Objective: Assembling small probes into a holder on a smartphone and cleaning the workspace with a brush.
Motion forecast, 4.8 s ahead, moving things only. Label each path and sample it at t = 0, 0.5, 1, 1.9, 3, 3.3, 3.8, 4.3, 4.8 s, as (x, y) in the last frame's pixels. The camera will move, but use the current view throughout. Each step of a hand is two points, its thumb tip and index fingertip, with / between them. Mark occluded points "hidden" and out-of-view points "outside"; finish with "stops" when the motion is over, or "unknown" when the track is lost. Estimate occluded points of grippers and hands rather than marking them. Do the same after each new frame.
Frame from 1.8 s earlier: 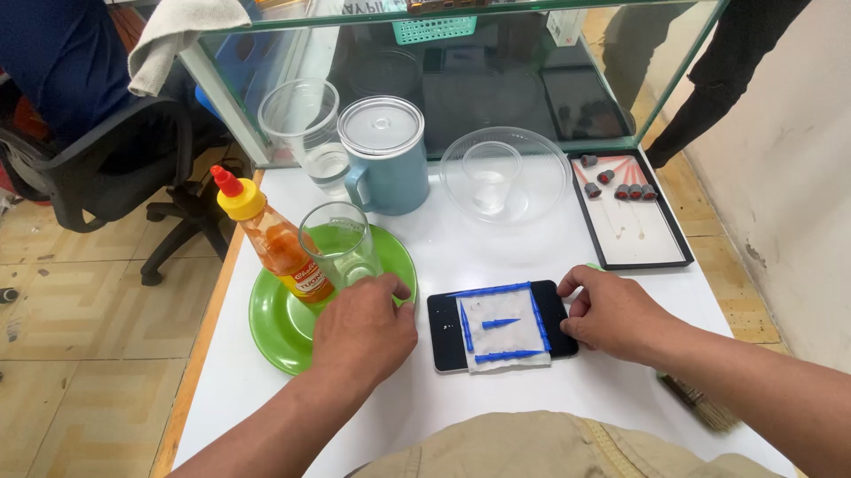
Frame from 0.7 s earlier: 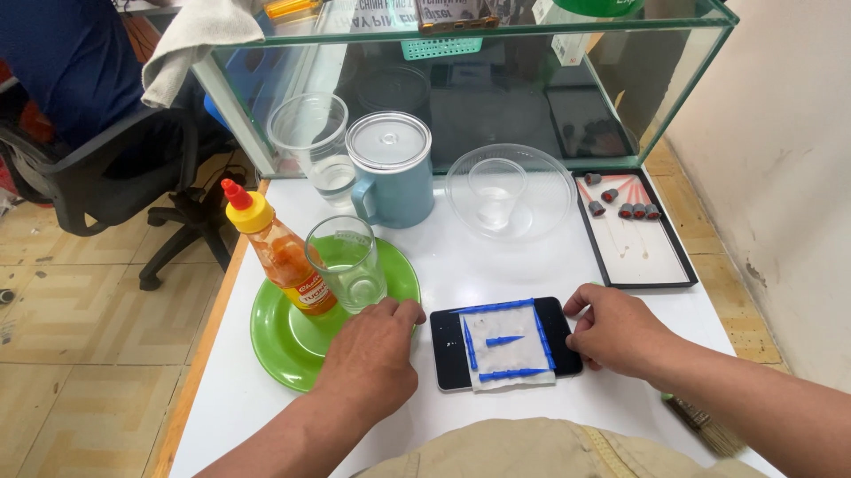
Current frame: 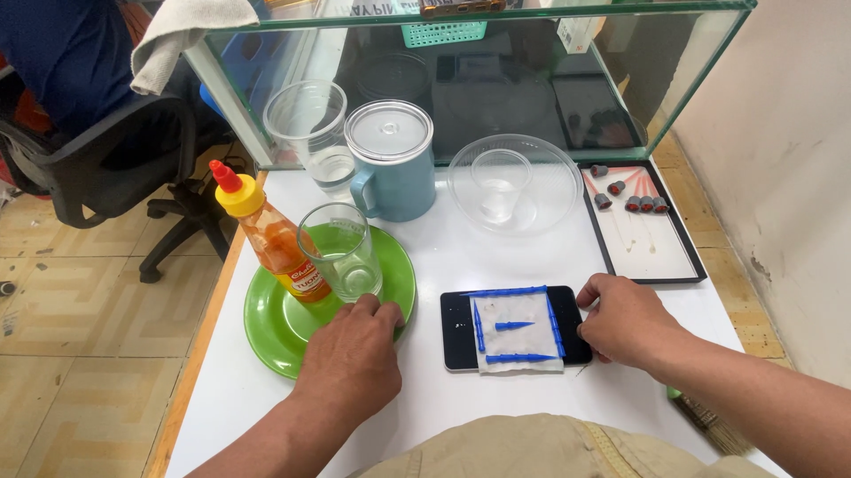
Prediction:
green plate: (328, 303) (312, 289) stops
black smartphone with tissue and blue tips: (516, 328) (515, 327) (515, 327) (500, 322) stops
left hand: (374, 353)/(396, 324) (357, 333)/(376, 309) (393, 359)/(412, 318) (429, 327)/(421, 298) (435, 349)/(429, 301) (436, 350)/(425, 298) (435, 352)/(428, 299) (422, 355)/(427, 297) (417, 347)/(420, 301)
right hand: (605, 330)/(581, 316) (600, 327)/(578, 314) (594, 326)/(578, 315) (570, 325)/(568, 303) (572, 352)/(564, 309) (577, 343)/(564, 310) (570, 341)/(564, 309) (570, 341)/(563, 309) (612, 261)/(596, 254)

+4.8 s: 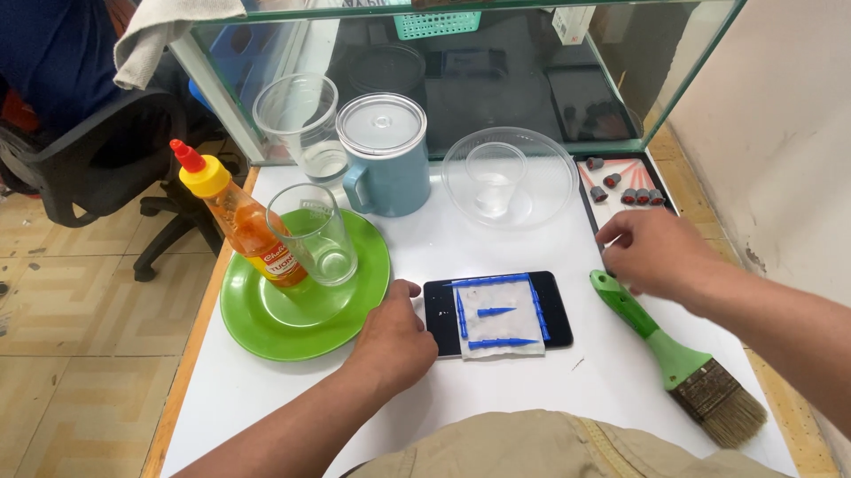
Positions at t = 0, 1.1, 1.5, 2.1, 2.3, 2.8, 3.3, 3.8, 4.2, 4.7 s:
pink probe with gray cap: (596, 190) (595, 243) (569, 301) (564, 305) (561, 305) (561, 313) stops
pink probe with gray cap: (614, 178) (614, 178) (614, 178) (614, 178) (614, 178) (614, 178) (613, 183) (610, 228) (497, 286) (409, 329)
left hand: (416, 342)/(419, 296) (409, 320)/(427, 284) (414, 322)/(433, 298) (418, 326)/(435, 302) (415, 325)/(436, 301) (413, 324)/(430, 301) (410, 315)/(427, 293) (454, 304)/(474, 298) (501, 293)/(508, 293) (409, 303)/(401, 342)
right hand: (612, 254)/(596, 247) (600, 265)/(593, 260) (569, 321)/(573, 311) (562, 332)/(568, 315) (564, 331)/(569, 313) (628, 226)/(615, 225) (620, 187)/(610, 183) (610, 238)/(605, 231) (516, 319)/(508, 310) (597, 299)/(587, 287)

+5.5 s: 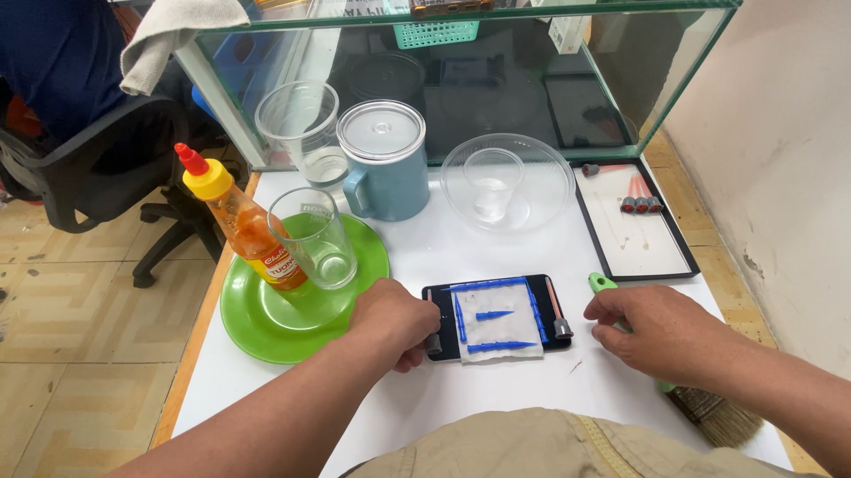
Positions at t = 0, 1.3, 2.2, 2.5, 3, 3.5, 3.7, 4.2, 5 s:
pink probe with gray cap: (431, 335) (436, 340) (438, 338) (440, 337) (439, 332) (434, 300) stops
left hand: (417, 325)/(421, 341) (417, 304)/(404, 300) (419, 315)/(401, 301) (419, 310)/(399, 291) (420, 317)/(402, 299) (419, 321)/(410, 306) (424, 324)/(407, 305) (428, 336)/(407, 306) (425, 336)/(411, 306)
right hand: (598, 327)/(589, 324) (594, 314)/(581, 303) (586, 322)/(575, 307) (589, 319)/(577, 305) (569, 317)/(571, 309) (564, 316)/(573, 306) (563, 320)/(572, 308) (566, 323)/(571, 310) (566, 314)/(570, 308)

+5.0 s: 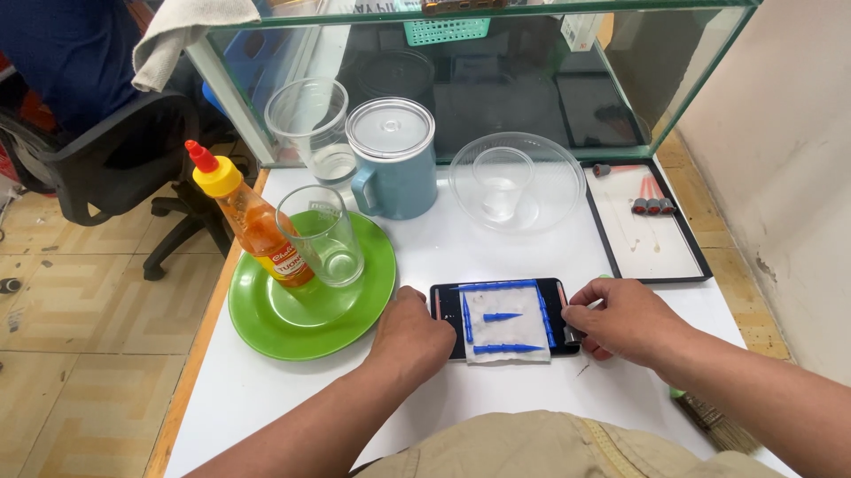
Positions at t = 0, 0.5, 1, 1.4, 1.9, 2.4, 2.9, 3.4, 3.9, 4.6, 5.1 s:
left hand: (427, 338)/(414, 306) (429, 338)/(418, 306) (427, 338)/(420, 303) (429, 326)/(408, 309) (425, 325)/(420, 330) (426, 319)/(420, 329) (425, 313)/(417, 320) (425, 309)/(417, 323) stops
right hand: (570, 318)/(574, 312) (567, 318)/(570, 315) (569, 318)/(572, 316) (567, 312)/(568, 312) (562, 306)/(567, 316) stops

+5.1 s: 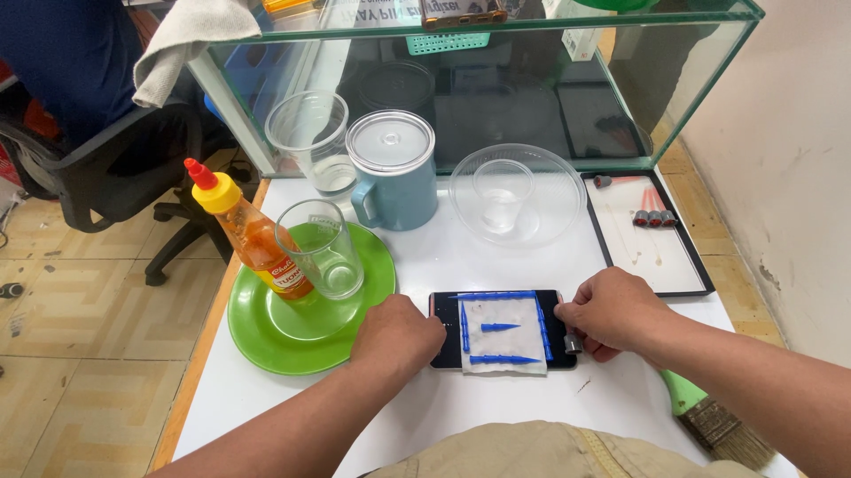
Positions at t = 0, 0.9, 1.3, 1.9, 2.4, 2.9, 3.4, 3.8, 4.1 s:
pink probe with gray cap: (432, 308) (432, 337) (432, 337) (432, 337) (432, 337) (432, 337) hidden hidden hidden
pink probe with gray cap: (653, 214) (653, 214) (653, 214) (648, 217) (645, 220) (626, 256) (545, 306) (534, 293) (528, 299)
left hand: (427, 318)/(415, 330) (387, 323)/(395, 326) (393, 316)/(404, 317) (416, 304)/(436, 299) (406, 299)/(424, 283) (413, 294)/(434, 284) (434, 309)/(441, 290) (437, 311)/(446, 291) (432, 306)/(441, 289)
right hand: (564, 315)/(573, 332) (594, 307)/(590, 322) (670, 226)/(667, 220) (623, 242)/(625, 245) (639, 232)/(645, 216) (643, 275)/(619, 249) (551, 315)/(536, 302) (546, 288)/(537, 290) (543, 298)/(530, 294)

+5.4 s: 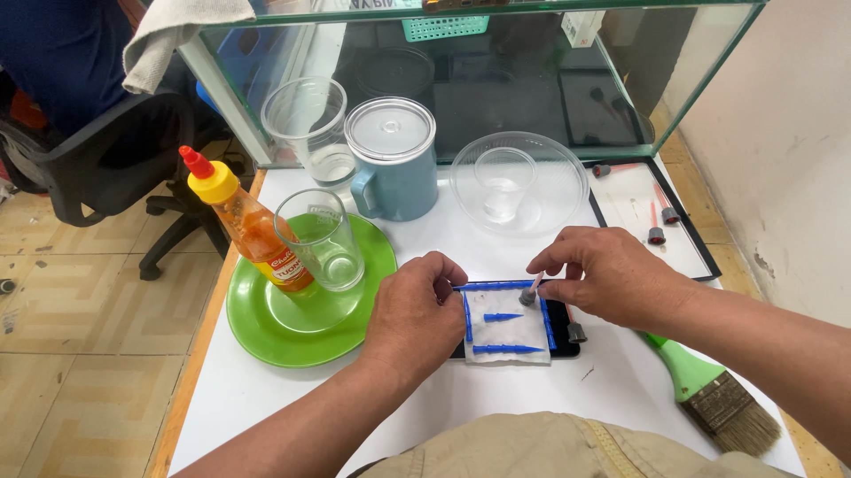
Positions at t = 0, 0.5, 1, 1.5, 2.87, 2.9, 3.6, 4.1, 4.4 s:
pink probe with gray cap: (656, 230) (656, 230) (650, 225) (646, 222) (472, 280) (471, 280) (477, 295) stops
left hand: (450, 300)/(463, 284) (447, 301)/(460, 286) (439, 302)/(457, 295) (447, 295)/(463, 289) (461, 251)/(471, 252) (461, 255)/(470, 258) (471, 278)/(479, 274) (470, 282)/(481, 278) (473, 284)/(485, 281)
right hand: (549, 290)/(533, 270) (548, 284)/(535, 274) (605, 246)/(582, 238) (646, 240)/(660, 227) (593, 226)/(569, 223) (598, 226)/(571, 229) (589, 263)/(568, 267) (592, 268)/(571, 271) (590, 272)/(569, 276)

